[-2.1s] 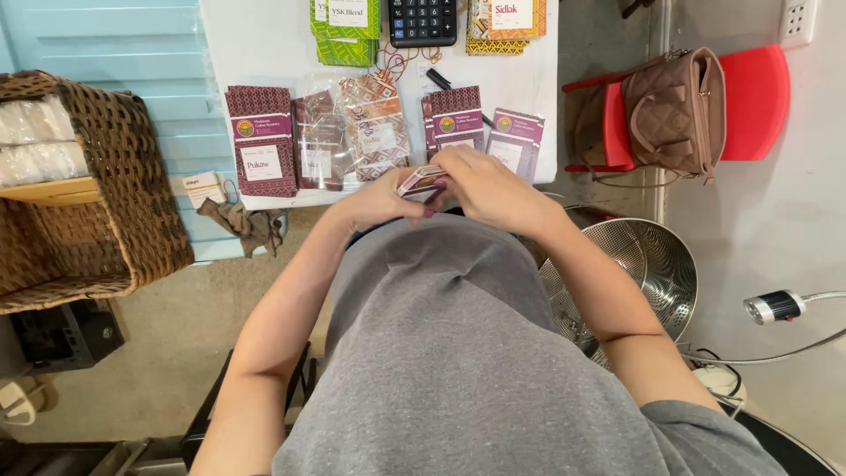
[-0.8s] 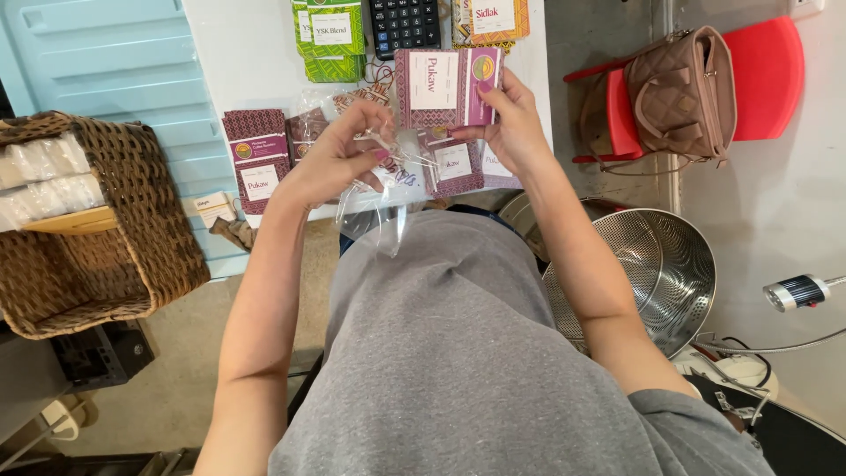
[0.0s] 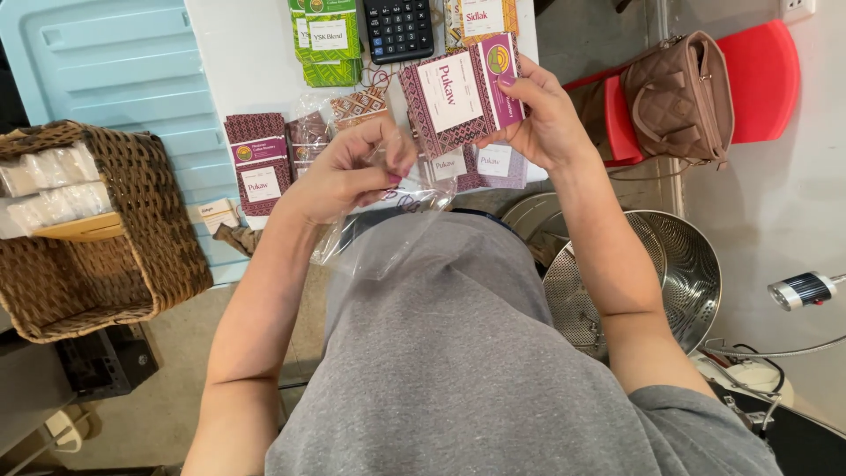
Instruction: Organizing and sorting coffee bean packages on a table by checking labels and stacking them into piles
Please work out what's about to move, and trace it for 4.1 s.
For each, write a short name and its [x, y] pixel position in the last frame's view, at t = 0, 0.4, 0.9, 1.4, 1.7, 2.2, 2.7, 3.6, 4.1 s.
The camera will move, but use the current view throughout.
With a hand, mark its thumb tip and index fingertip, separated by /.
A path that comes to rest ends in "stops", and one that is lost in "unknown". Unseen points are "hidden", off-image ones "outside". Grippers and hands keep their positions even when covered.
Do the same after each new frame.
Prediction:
bundle of purple Pukaw labels: [461, 95] [459, 94] [456, 103] [439, 123] [435, 123] [436, 125] [426, 120] [440, 113] [441, 106]
clear plastic bag with handwriting: [387, 218] [389, 214] [380, 188] [367, 186] [363, 186] [366, 187] [366, 175] [367, 149] [363, 134]
left hand: [400, 182]/[386, 164] [399, 152]/[396, 143] [391, 124]/[381, 125] [385, 124]/[380, 127] [379, 128]/[374, 126] [382, 129]/[383, 132] [384, 122]/[385, 121] [378, 109]/[372, 57] [376, 108]/[384, 106]
right hand: [499, 86]/[480, 63] [495, 86]/[477, 62] [491, 84]/[477, 69] [463, 100]/[455, 98] [459, 100]/[449, 98] [459, 105]/[451, 101] [449, 98]/[439, 96] [461, 93]/[450, 77] [471, 94]/[463, 84]

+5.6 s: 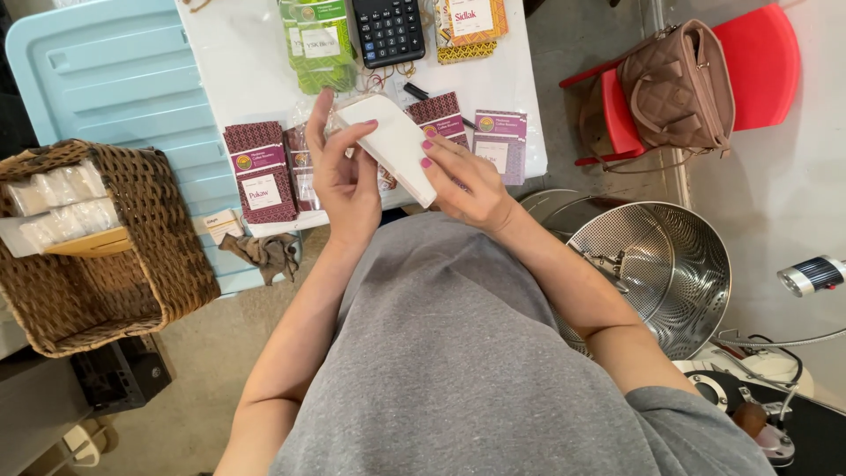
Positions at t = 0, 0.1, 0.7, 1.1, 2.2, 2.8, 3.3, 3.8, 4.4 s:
bundle of purple Pukaw labels: [393, 145] [394, 154] [432, 204] [440, 212] [444, 201] [420, 156] [427, 161] [433, 169] [432, 180]
clear plastic bag with handwriting: [333, 77] [332, 80] [407, 142] [421, 156] [431, 160] [419, 152] [425, 160] [433, 167] [428, 171]
left hand: [368, 144]/[373, 126] [370, 154]/[376, 130] [402, 207]/[423, 179] [410, 206]/[435, 195] [417, 204]/[424, 175] [411, 187]/[378, 154] [425, 185]/[394, 143] [434, 186]/[407, 140] [412, 195]/[385, 147]
right hand: [431, 186]/[419, 168] [428, 189]/[414, 176] [429, 250]/[423, 217] [443, 205]/[441, 181] [463, 205]/[430, 196] [430, 174]/[431, 155] [442, 171]/[440, 159] [452, 175]/[448, 168] [445, 163]/[447, 164]

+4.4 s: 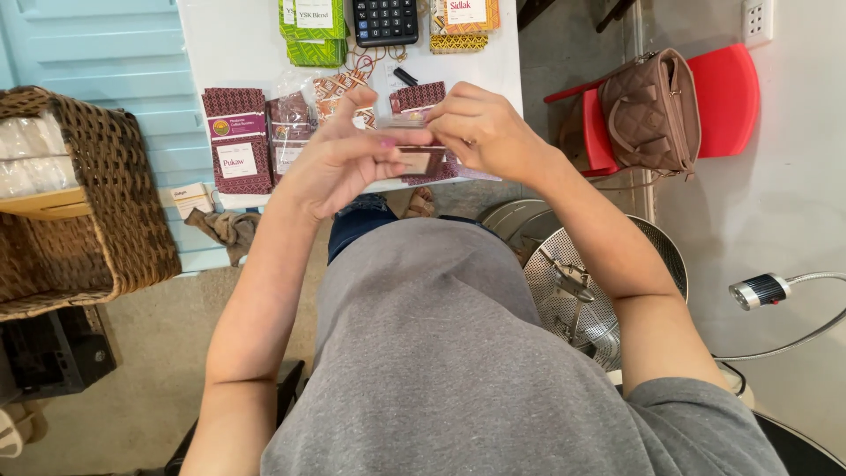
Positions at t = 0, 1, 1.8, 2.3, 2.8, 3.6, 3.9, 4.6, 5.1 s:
bundle of purple Pukaw labels: [415, 145] [411, 165] [418, 203] [422, 199] [385, 184] [205, 26] [214, 32] [224, 35] [227, 54]
clear plastic bag with handwriting: [412, 136] [412, 143] [419, 195] [422, 191] [383, 175] [201, 14] [210, 21] [221, 24] [225, 52]
left hand: [395, 156]/[372, 106] [389, 118]/[397, 108] [390, 163]/[389, 167] [393, 154]/[421, 155] [376, 162]/[372, 159] outside/[168, 1] [189, 5]/[178, 6] [195, 42]/[186, 13] [191, 37]/[181, 12]
right hand: [430, 131]/[431, 132] [438, 101]/[462, 35] [444, 178]/[432, 154] [445, 179]/[447, 173] [396, 149]/[398, 144] [386, 180]/[382, 176] [446, 174]/[442, 161] [469, 156]/[511, 153] [466, 155]/[505, 148]

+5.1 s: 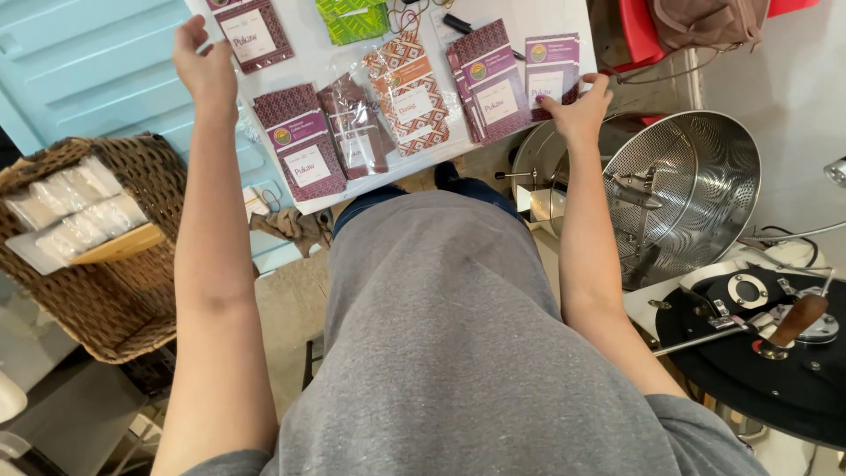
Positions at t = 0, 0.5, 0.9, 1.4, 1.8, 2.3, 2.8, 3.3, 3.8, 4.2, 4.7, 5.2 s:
clear plastic bag: [352, 122] [352, 122] [352, 122] [352, 122] [352, 122] [356, 117] [382, 100] [391, 92] stops
thick stack of large Pukaw labels: [299, 141] [299, 141] [294, 142] [294, 144] [299, 143] [295, 143] [295, 146] [284, 146] [270, 157] [274, 159] [289, 152] [298, 151]
left hand: [224, 44]/[204, 17] [251, 143]/[250, 127] [263, 160]/[266, 135] [277, 162]/[279, 135] [274, 160]/[272, 136] [275, 161]/[270, 136] [267, 170]/[267, 137] [272, 166]/[273, 144] [255, 178]/[255, 159] [267, 175]/[260, 159] [283, 174]/[275, 161] [295, 171]/[283, 157]
right hand: [541, 98]/[584, 79] [493, 78]/[506, 61] [336, 155]/[324, 129] [322, 158]/[320, 122] [351, 125]/[378, 77] [374, 113]/[387, 77] [346, 122]/[341, 101] [318, 187]/[295, 173] [318, 193]/[297, 180] [330, 192]/[315, 183] [489, 121]/[526, 102] [511, 122]/[536, 119]

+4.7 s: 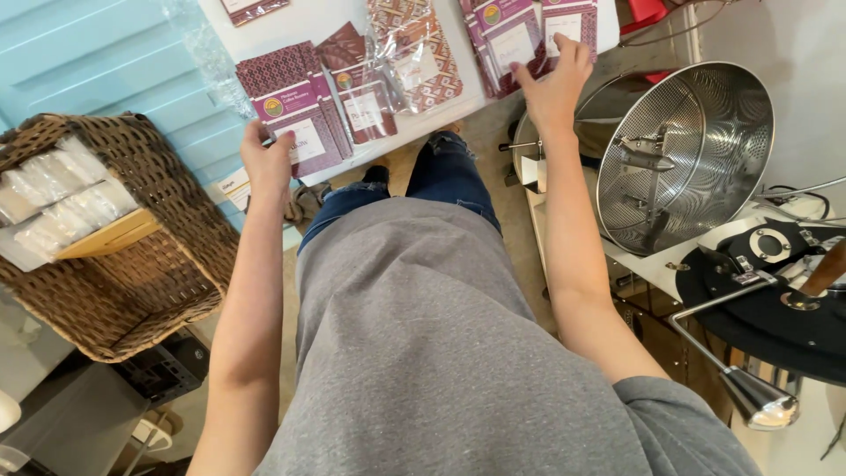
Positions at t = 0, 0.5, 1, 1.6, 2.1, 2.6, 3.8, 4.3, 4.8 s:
thick stack of large Pukaw labels: [293, 110] [305, 108] [306, 109] [314, 108] stops
purple patterned Pukaw label: [510, 33] [522, 28] outside [466, 58] [427, 90] [435, 79] [428, 85] [426, 89] [489, 154]
purple patterned Pukaw label: hidden hidden [516, 21] [516, 21] [521, 19] outside [465, 33] [464, 34] [467, 88]
left hand: [288, 136]/[278, 121] [301, 132]/[287, 116] [301, 133]/[285, 114] [494, 68]/[477, 48] [447, 108]/[439, 81] [450, 96]/[446, 64] [449, 84]/[444, 61] [467, 83]/[446, 65] [516, 110]/[489, 87]
right hand: [513, 62]/[553, 38] [535, 63]/[565, 55] [622, 28]/[634, 23] [524, 79]/[529, 66] [529, 54]/[560, 13] [571, 12]/[579, 8] [500, 84]/[486, 40] [526, 85]/[517, 69] [508, 121]/[501, 88]

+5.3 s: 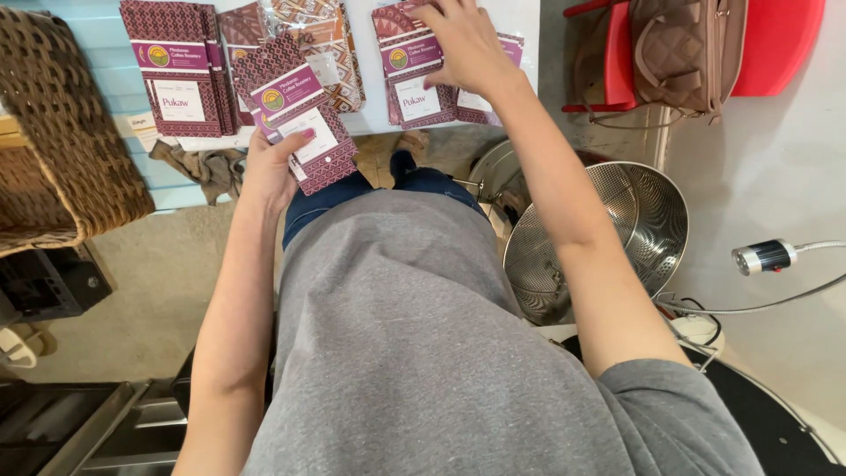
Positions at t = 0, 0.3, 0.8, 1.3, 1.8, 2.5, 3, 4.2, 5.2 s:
purple patterned Pukaw label: [324, 172] [320, 177] [322, 174] [321, 173] [324, 170] [316, 168] [319, 166] [337, 151] [343, 145]
purple patterned Pukaw label: [291, 104] [281, 114] [284, 113] [282, 111] [288, 105] [276, 105] [280, 103] [320, 87] [326, 73]
small purple Pukaw label: hidden hidden [429, 55] [473, 49] [500, 80] [497, 75] stops
reddish leaf-patterned Pukaw label: [412, 65] [402, 64] [406, 63] [416, 58] [416, 58] [416, 58] [414, 59] [434, 63] [409, 51]
left hand: [313, 135]/[297, 111] [305, 145]/[289, 121] [307, 142]/[290, 118] [304, 140]/[289, 117] [311, 134]/[296, 112] [301, 132]/[283, 108] [304, 132]/[286, 112] [329, 115]/[332, 86] [335, 105]/[313, 52]
right hand: [424, 88]/[414, 11] [428, 91]/[412, 23] [424, 95]/[420, 32] [507, 17]/[499, 4] [529, 54]/[511, 39] [475, 68]/[466, 59] [397, 100]/[439, 59] [462, 81]/[460, 67] [438, 73]/[440, 66]

